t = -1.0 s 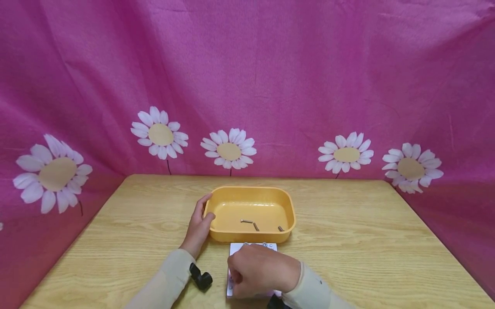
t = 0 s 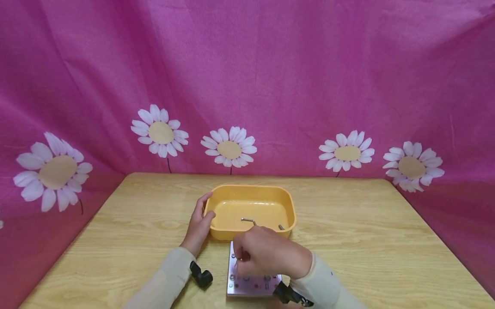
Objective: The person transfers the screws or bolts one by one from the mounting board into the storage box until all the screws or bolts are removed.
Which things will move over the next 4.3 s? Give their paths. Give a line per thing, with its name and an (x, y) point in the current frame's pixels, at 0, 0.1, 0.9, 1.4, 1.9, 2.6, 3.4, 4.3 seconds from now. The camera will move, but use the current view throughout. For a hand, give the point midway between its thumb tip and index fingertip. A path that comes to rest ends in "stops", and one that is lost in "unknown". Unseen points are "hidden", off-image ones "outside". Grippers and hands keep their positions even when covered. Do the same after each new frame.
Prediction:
small silver screw: (237, 261) (237, 259) (246, 221) (254, 213) (260, 211) (262, 215) hidden hidden
right hand: (244, 258) (244, 255) (255, 220) (263, 210) (268, 210) (270, 212) stops

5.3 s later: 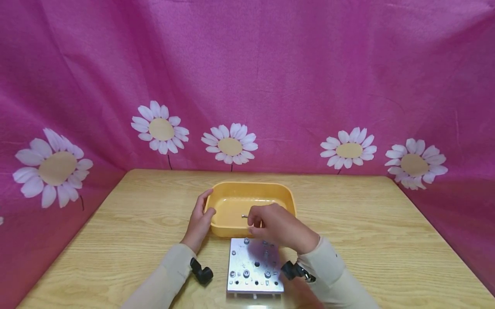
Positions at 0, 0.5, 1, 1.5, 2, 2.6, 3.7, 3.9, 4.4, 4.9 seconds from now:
right hand: (253, 227) (243, 253) (237, 267) (236, 272) (238, 271) (239, 269) stops

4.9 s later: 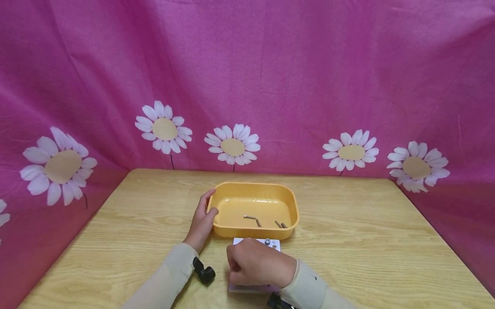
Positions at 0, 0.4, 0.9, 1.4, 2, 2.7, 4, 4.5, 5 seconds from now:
right hand: (239, 266) (238, 266) (238, 265) (238, 264) (238, 265) (238, 262) (257, 193) (260, 193) (262, 195)

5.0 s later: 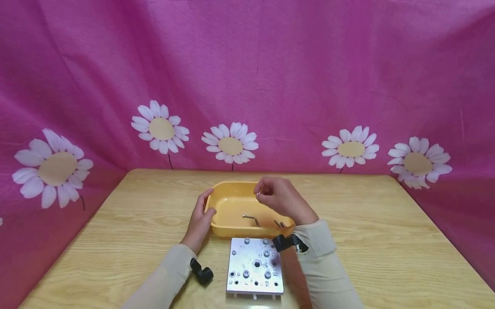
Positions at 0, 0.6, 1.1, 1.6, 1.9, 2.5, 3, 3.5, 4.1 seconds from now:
right hand: (260, 194) (259, 201) (260, 204) (260, 206) (261, 206) (262, 207) (261, 206) (256, 208) (249, 215)

